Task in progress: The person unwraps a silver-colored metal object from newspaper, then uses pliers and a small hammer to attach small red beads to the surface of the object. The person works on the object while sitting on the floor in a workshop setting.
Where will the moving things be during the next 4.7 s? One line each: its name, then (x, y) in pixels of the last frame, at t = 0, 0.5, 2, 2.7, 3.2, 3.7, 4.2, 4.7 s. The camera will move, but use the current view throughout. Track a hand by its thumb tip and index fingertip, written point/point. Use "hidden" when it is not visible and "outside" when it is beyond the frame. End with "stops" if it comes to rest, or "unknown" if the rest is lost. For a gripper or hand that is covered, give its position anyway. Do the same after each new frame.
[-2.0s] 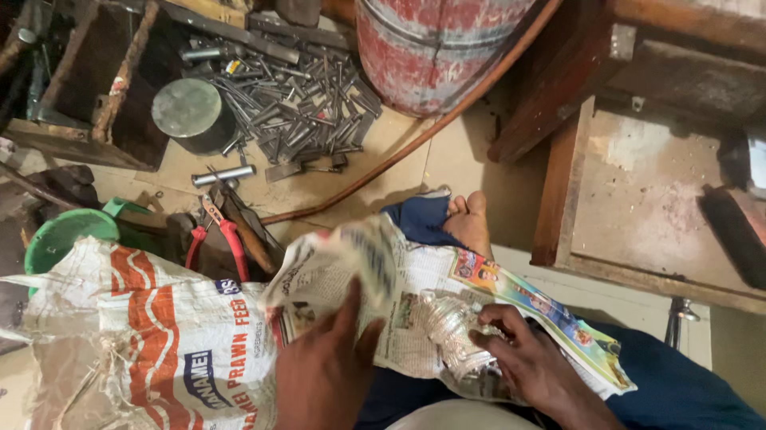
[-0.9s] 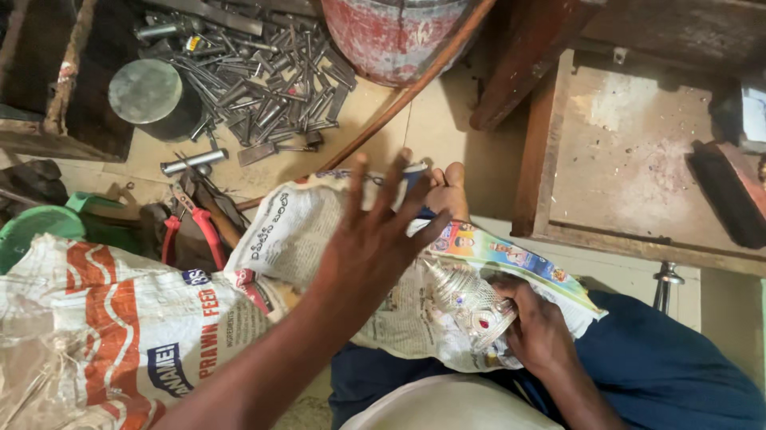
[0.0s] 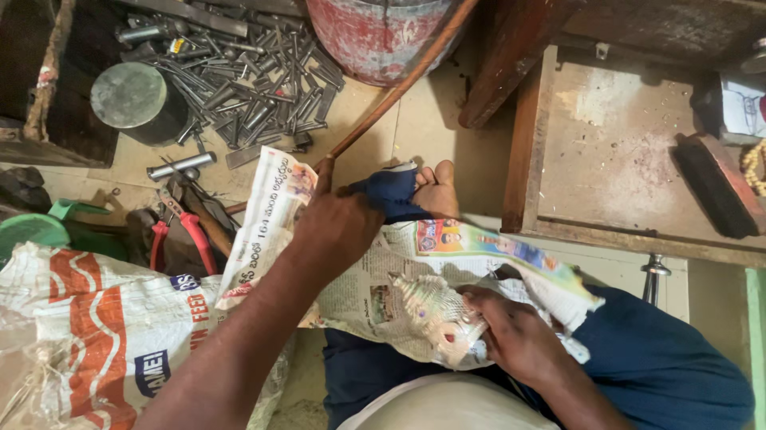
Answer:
ornate silver metal crown: (440, 318) (434, 279) hidden hidden hidden hidden hidden hidden
newspaper sheet with colorful strip and blue masthead: (389, 281) (364, 299) (453, 271) (392, 286) (415, 339) (371, 333) (332, 314) (378, 341)
left hand: (372, 219)/(361, 229) (337, 195)/(344, 193) (404, 295)/(392, 236) (376, 285)/(398, 245) (328, 366)/(365, 329) (324, 360)/(367, 336) (304, 349)/(361, 327) (305, 355)/(358, 338)
right hand: (488, 330)/(471, 299) (476, 307)/(469, 274) (462, 325)/(451, 294) (436, 333)/(434, 272) (448, 374)/(430, 329) (426, 363)/(428, 306) (390, 361)/(383, 313) (420, 358)/(393, 337)

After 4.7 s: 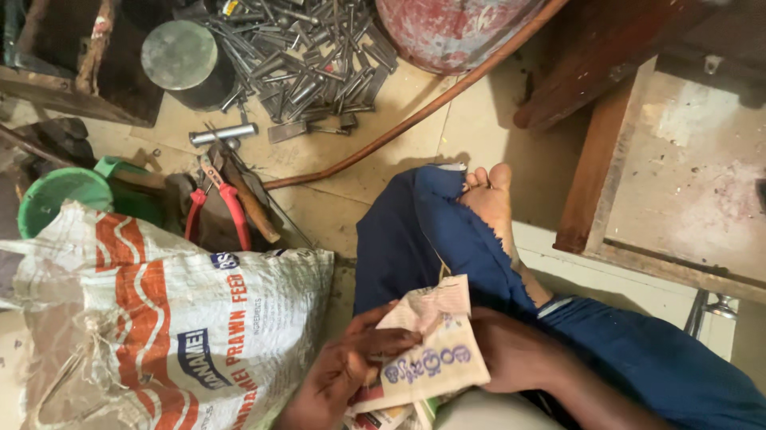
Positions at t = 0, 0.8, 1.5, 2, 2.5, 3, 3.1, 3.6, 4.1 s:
newspaper sheet with colorful strip and blue masthead: (421, 349) (427, 260) (404, 200) (461, 272) (444, 293) (462, 308) (467, 318) (468, 338) (441, 346)
left hand: (355, 360)/(405, 346) (386, 391)/(351, 304) (411, 266)/(357, 224) (458, 311)/(416, 236) (441, 289)/(435, 257) (433, 313)/(425, 280) (426, 307)/(430, 286) (470, 330)/(452, 291) (430, 293)/(429, 274)
right hand: (457, 369)/(431, 344) (452, 310)/(462, 284) (436, 382)/(416, 320) (469, 330)/(512, 284) (453, 359)/(464, 276) (452, 372)/(464, 301) (467, 356)/(468, 307) (455, 362)/(455, 324) (446, 357)/(453, 314)

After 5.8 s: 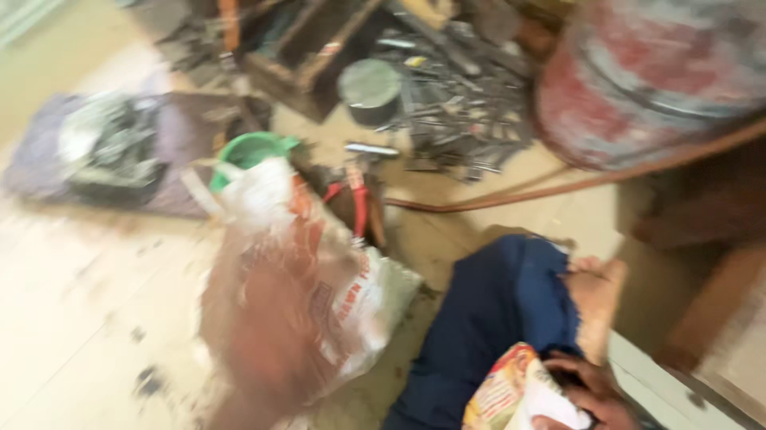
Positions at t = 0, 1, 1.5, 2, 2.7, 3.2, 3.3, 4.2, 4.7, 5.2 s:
white and orange woven prawn feed bag: (305, 281) (367, 299) (423, 285) (416, 298) (414, 308) (411, 296) (410, 292) (407, 306) (410, 311) (393, 299)
left hand: (345, 300)/(314, 251) (271, 290)/(277, 238) (344, 239)/(330, 186) (302, 285)/(314, 207) (324, 306)/(328, 224) (321, 291)/(321, 219) (329, 286)/(328, 216) (311, 297)/(289, 238) (318, 299)/(290, 247) (310, 258)/(272, 205)
right hand: (529, 413)/(538, 387) (449, 315)/(433, 307) (468, 351)/(431, 283) (452, 321)/(445, 280) (379, 318)/(376, 301) (382, 253)/(380, 238) (373, 237)/(375, 228) (352, 301)/(351, 288) (353, 320)/(339, 294) (407, 309)/(378, 239)

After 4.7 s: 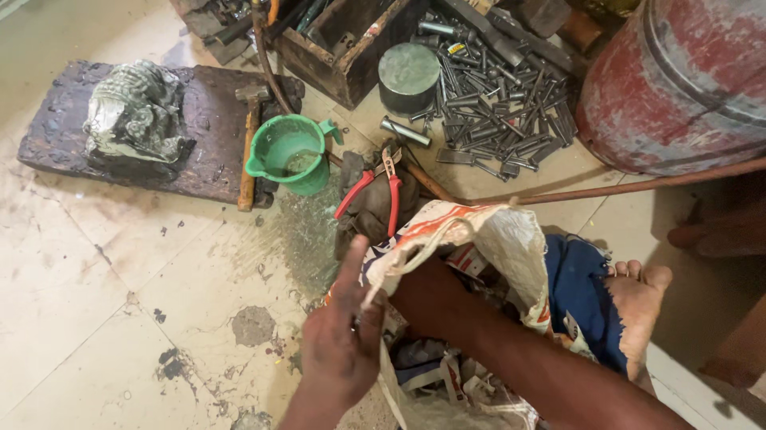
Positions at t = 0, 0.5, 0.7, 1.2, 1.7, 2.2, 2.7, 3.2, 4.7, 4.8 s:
newspaper sheet with colorful strip and blue masthead: (570, 403) (570, 403) (570, 403) (570, 403) (570, 403) (570, 403) (570, 393) (607, 383) (565, 384) (565, 384)
white and orange woven prawn feed bag: (457, 311) (454, 301) (458, 313) (517, 326) (502, 329) (502, 329) (502, 329) (502, 329) (437, 328) (424, 329)
loose crumpled newspaper bundle with red print: hidden (437, 270) (481, 269) (702, 319) (673, 397) (609, 305) (469, 327) (426, 323) (405, 309) (390, 308)
left hand: (379, 297)/(356, 241) (379, 255)/(341, 196) (375, 246)/(342, 195) (554, 313)/(532, 237) (679, 405)/(673, 255) (527, 279)/(542, 236) (378, 306)/(424, 244) (316, 291)/(328, 222) (341, 352)/(364, 285) (327, 363)/(352, 280)
right hand: (398, 317)/(383, 288) (471, 312)/(454, 240) (510, 325)/(553, 245) outside/(759, 329) outside/(696, 316) (709, 423)/(703, 307) outside/(564, 364) (590, 424)/(629, 364) (456, 303)/(432, 273) (429, 293)/(411, 263)

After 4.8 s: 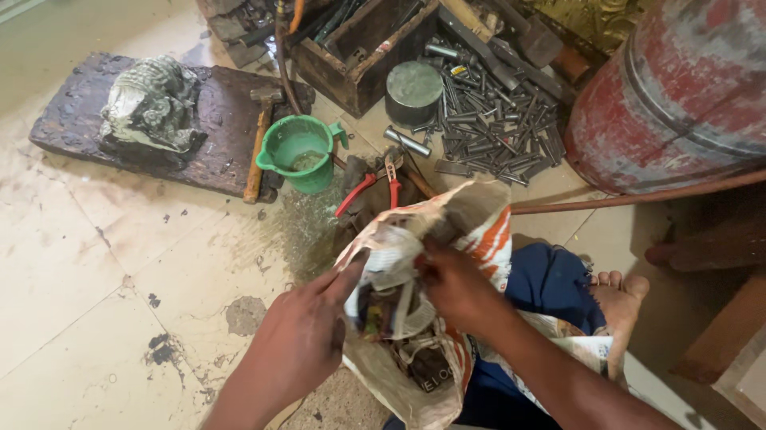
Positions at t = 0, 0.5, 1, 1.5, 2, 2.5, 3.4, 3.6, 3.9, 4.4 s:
newspaper sheet with colorful strip and blue masthead: (563, 352) (563, 352) (563, 352) (610, 353) (363, 287) (416, 254) (413, 289) (438, 274) (460, 210) (486, 164)
white and orange woven prawn feed bag: (425, 305) (410, 299) (427, 290) (422, 297) (416, 288) (438, 299) (432, 310) (440, 309) (472, 258) (475, 261)
left hand: (335, 327)/(363, 252) (345, 358)/(377, 289) (344, 334)/(360, 270) (334, 334)/(356, 263) (308, 324)/(317, 260) (428, 332)/(403, 278) (413, 256)/(429, 224) (415, 239)/(437, 204) (447, 156)/(464, 121) (483, 217)/(506, 185)
right hand: (427, 280)/(412, 252) (379, 293)/(376, 277) (555, 388)/(569, 325) (612, 338)/(644, 298) (360, 329)/(356, 262) (454, 296)/(444, 290) (443, 296)/(433, 265) (419, 296)/(407, 273) (480, 268)/(473, 255) (482, 270)/(472, 245)

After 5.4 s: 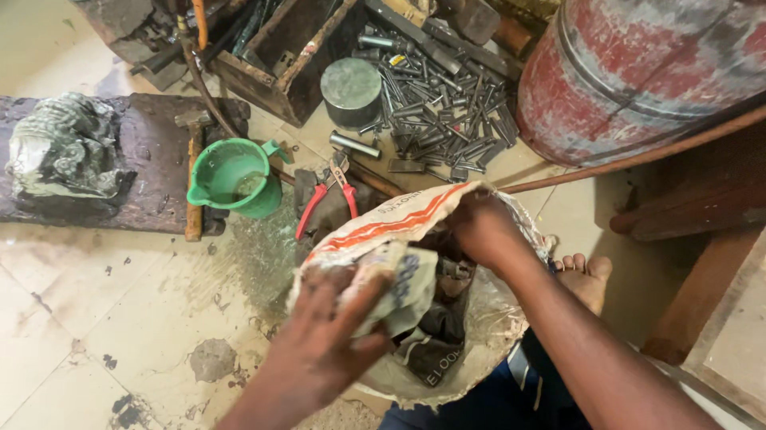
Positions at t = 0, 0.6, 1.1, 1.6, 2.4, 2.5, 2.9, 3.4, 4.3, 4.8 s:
newspaper sheet with colorful strip and blue masthead: (389, 289) (346, 287) (333, 284) (345, 260) (403, 249) (411, 247) hidden hidden hidden hidden
white and orange woven prawn feed bag: (421, 293) (402, 298) (404, 308) (414, 310) (363, 238) (361, 225) (412, 219) stops
flat whitish newspaper packet: hidden hidden hidden (437, 249) outside outside outside outside outside outside
left hand: (386, 340)/(391, 299) (334, 335)/(331, 289) (314, 357)/(309, 321) (340, 323)/(343, 299) (430, 211)/(425, 199) (411, 219)/(406, 201) (596, 398)/(593, 368) (523, 313)/(509, 296) (509, 344)/(508, 319) (528, 346)/(519, 319)
right hand: (448, 218)/(441, 210) (409, 243)/(390, 225) (406, 263)/(395, 239) (464, 295)/(470, 259) outside outside outside (639, 238)/(619, 244) outside (743, 388)/(736, 373)

